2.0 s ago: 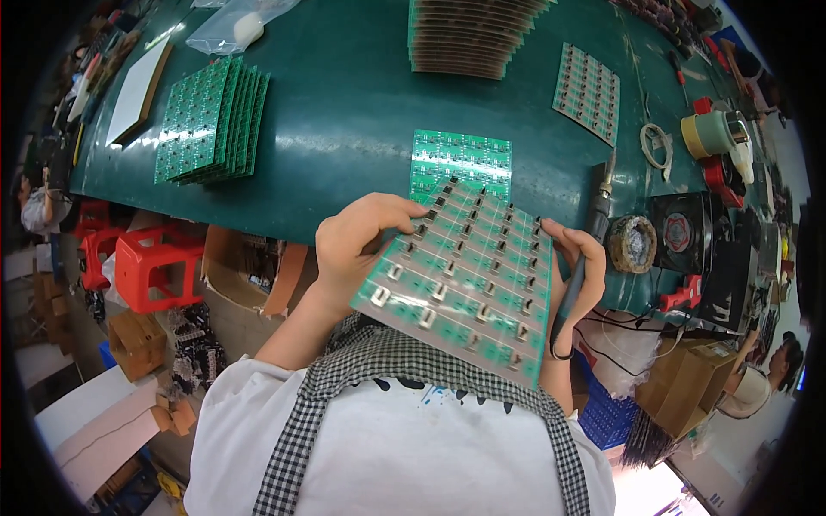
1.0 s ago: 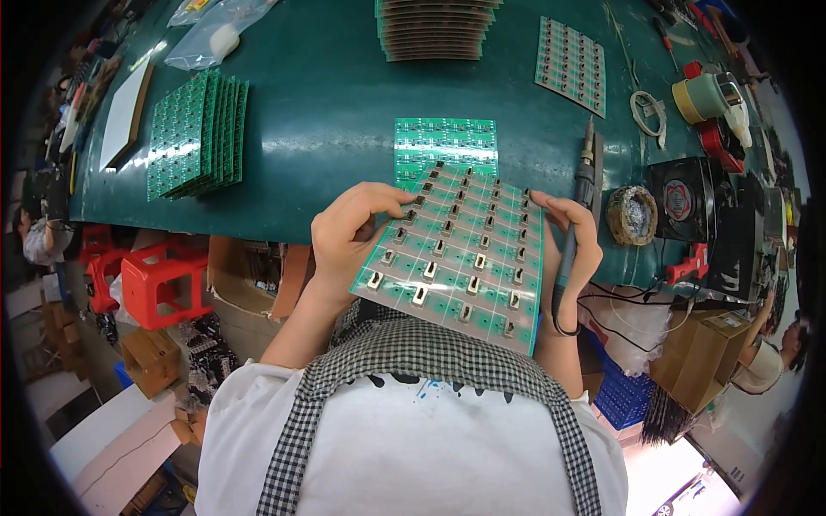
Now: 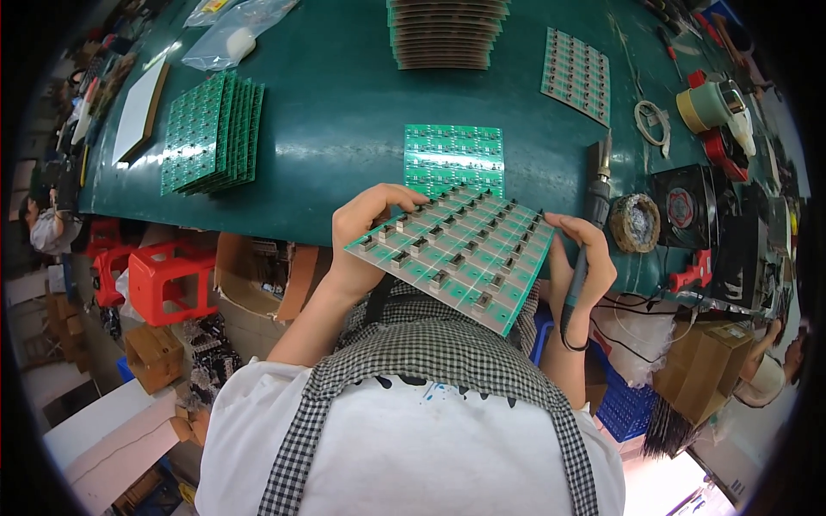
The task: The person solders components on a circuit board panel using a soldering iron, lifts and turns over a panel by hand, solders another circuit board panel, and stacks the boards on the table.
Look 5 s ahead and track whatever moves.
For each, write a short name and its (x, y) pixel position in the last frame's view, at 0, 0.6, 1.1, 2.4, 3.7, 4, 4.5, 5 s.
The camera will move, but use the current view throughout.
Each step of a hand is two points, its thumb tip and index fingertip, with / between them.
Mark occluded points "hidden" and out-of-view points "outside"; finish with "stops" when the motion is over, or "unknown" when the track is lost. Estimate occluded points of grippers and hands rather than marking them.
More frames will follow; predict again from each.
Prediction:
green circuit board panel: (458, 249) (521, 211) (577, 191) (472, 225) (466, 236) (466, 246) stops
green circuit board panel: (454, 164) (454, 164) (385, 170) (326, 157) stops
soldering iron: (594, 226) (660, 270) (691, 278) (565, 218) (609, 243) (615, 235) (612, 231) (606, 229)
left hand: (413, 221)/(408, 208) (462, 212)/(462, 175) (422, 217)/(423, 184) (394, 235)/(402, 222) (402, 228)/(407, 206) (396, 231)/(399, 211) (402, 231)/(404, 210) (402, 237)/(405, 212)
right hand: (549, 233)/(560, 218) (607, 260)/(629, 267) (638, 261)/(661, 271) (529, 238)/(532, 221) (550, 246)/(560, 247) (573, 228)/(583, 223) (570, 231)/(581, 225) (566, 231)/(574, 223)

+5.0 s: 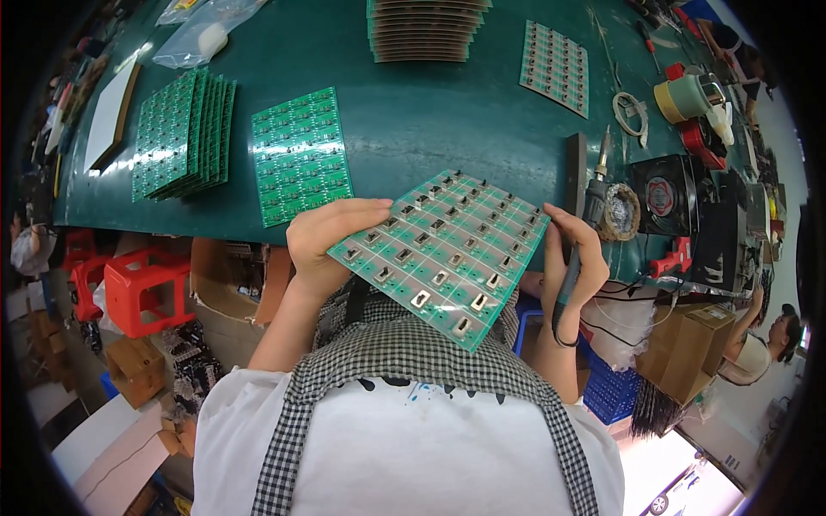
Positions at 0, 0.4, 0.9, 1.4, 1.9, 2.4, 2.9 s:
green circuit board panel: (449, 248) (448, 247) (440, 233) (431, 222) (431, 222) (434, 219) (436, 216)
soldering iron: (589, 219) (584, 220) (576, 210) stops
left hand: (383, 235)/(385, 209) (384, 234)/(386, 211) (370, 219)/(376, 195) (367, 210)/(371, 187) (370, 211)/(373, 184) (370, 208)/(375, 183) (374, 209)/(379, 184)
right hand: (548, 223)/(557, 215) (547, 222)/(553, 213) (536, 217)/(546, 206) (532, 215)/(542, 206) (533, 216)/(541, 207) (535, 215)/(544, 204) (540, 217)/(545, 204)

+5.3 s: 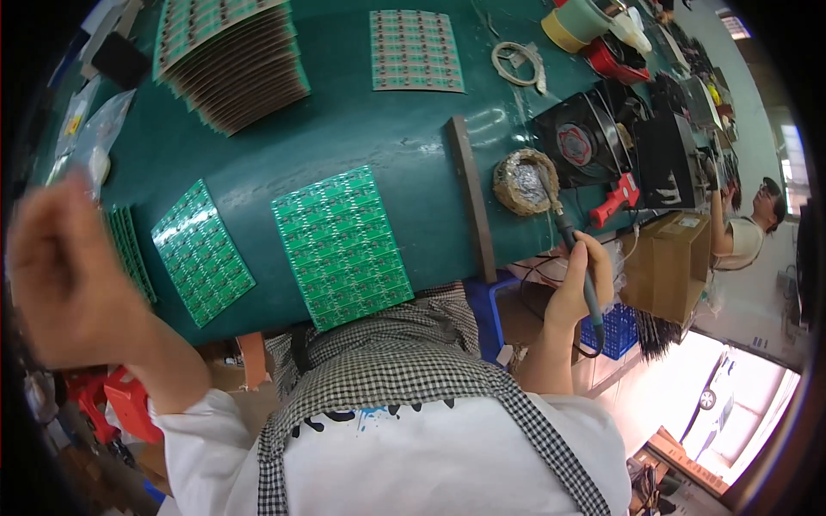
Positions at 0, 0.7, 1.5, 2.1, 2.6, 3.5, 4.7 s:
soldering iron: (574, 248) (599, 251) (448, 211) (439, 211) (454, 222) (455, 234) (460, 249)
right hand: (579, 246)/(578, 233) (583, 252)/(596, 235) (440, 199)/(435, 189) (433, 202)/(428, 189) (449, 213)/(444, 202) (455, 231)/(449, 217) (457, 240)/(450, 228)

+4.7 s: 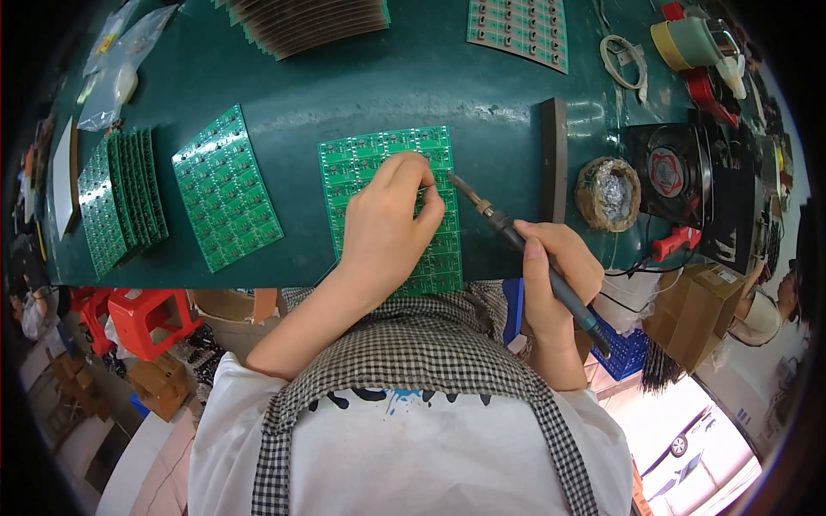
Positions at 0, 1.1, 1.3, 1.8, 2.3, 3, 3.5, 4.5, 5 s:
soldering iron: (529, 253) (603, 286) (559, 291) (514, 271) (521, 293) (524, 310) (512, 308) (534, 331) (565, 335)
left hand: (430, 192)/(423, 182) (427, 215)/(423, 207) (428, 213)/(422, 205) (433, 205)/(430, 199) (430, 232)/(426, 223) (434, 258)/(429, 250) (432, 247)/(431, 238) (432, 267)/(430, 259) (434, 281)/(433, 277)
right hand: (528, 241)/(526, 226) (587, 296)/(606, 277) (564, 305)/(570, 277) (514, 269)/(518, 250) (524, 288)/(525, 272) (528, 309)/(528, 292) (516, 306)/(514, 292) (546, 336)/(546, 318) (567, 358)/(580, 329)

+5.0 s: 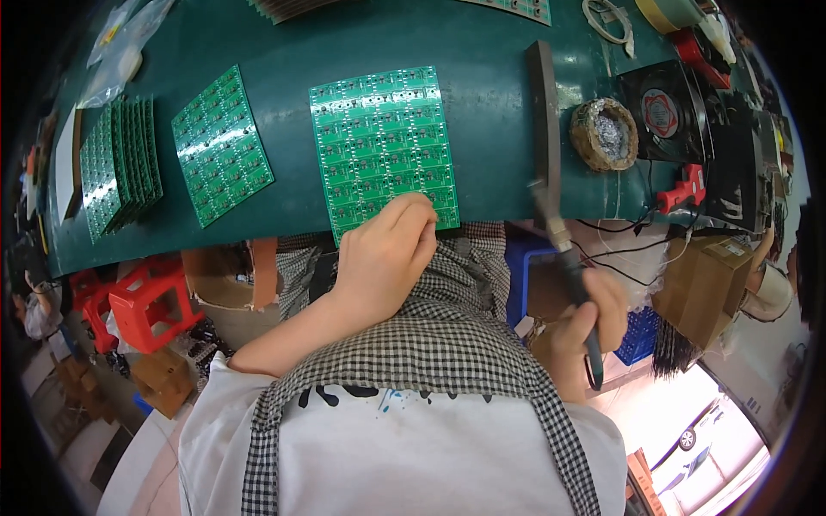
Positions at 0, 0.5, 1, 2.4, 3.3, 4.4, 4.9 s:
soldering iron: (574, 277) (513, 282) (537, 286) (488, 156) (632, 218) (477, 164) (485, 183)
thin solder wire: hidden hidden (389, 229) (282, 170) (283, 177) (300, 183) (298, 193)
left hand: (429, 226)/(427, 219) (432, 223)/(430, 215) (401, 227)/(398, 217) (380, 99)/(372, 97) (375, 111)/(369, 102) (386, 111)/(379, 111) (388, 133)/(380, 126)
right hand: (579, 303)/(589, 271) (516, 288)/(518, 267) (551, 294)/(550, 272) (491, 151)/(489, 135) (614, 233)/(630, 211) (473, 161)/(471, 140) (485, 179)/(483, 158)

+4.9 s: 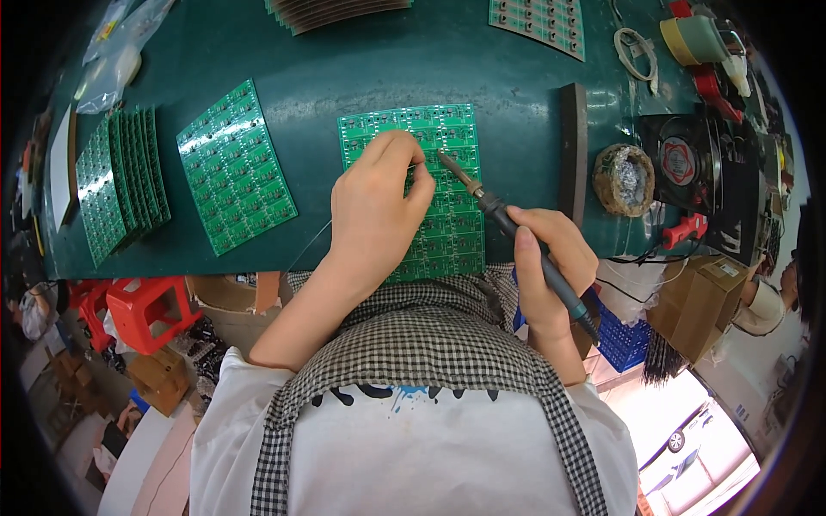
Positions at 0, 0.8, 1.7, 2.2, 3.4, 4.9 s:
soldering iron: (516, 233) (518, 251) (519, 276) (520, 287) (638, 286) (512, 326)
thin solder wire: (324, 228) (328, 245) (333, 260) hidden hidden hidden
left hand: (419, 168)/(412, 161) (421, 190)/(416, 179) (425, 213)/(420, 203) (420, 218)/(420, 208) (425, 255)/(425, 248) (427, 265)/(428, 256)
right hand: (516, 229)/(517, 209) (522, 248)/(521, 233) (521, 270)/(522, 257) (519, 284)/(518, 269) (631, 279)/(645, 263) (514, 327)/(514, 311)

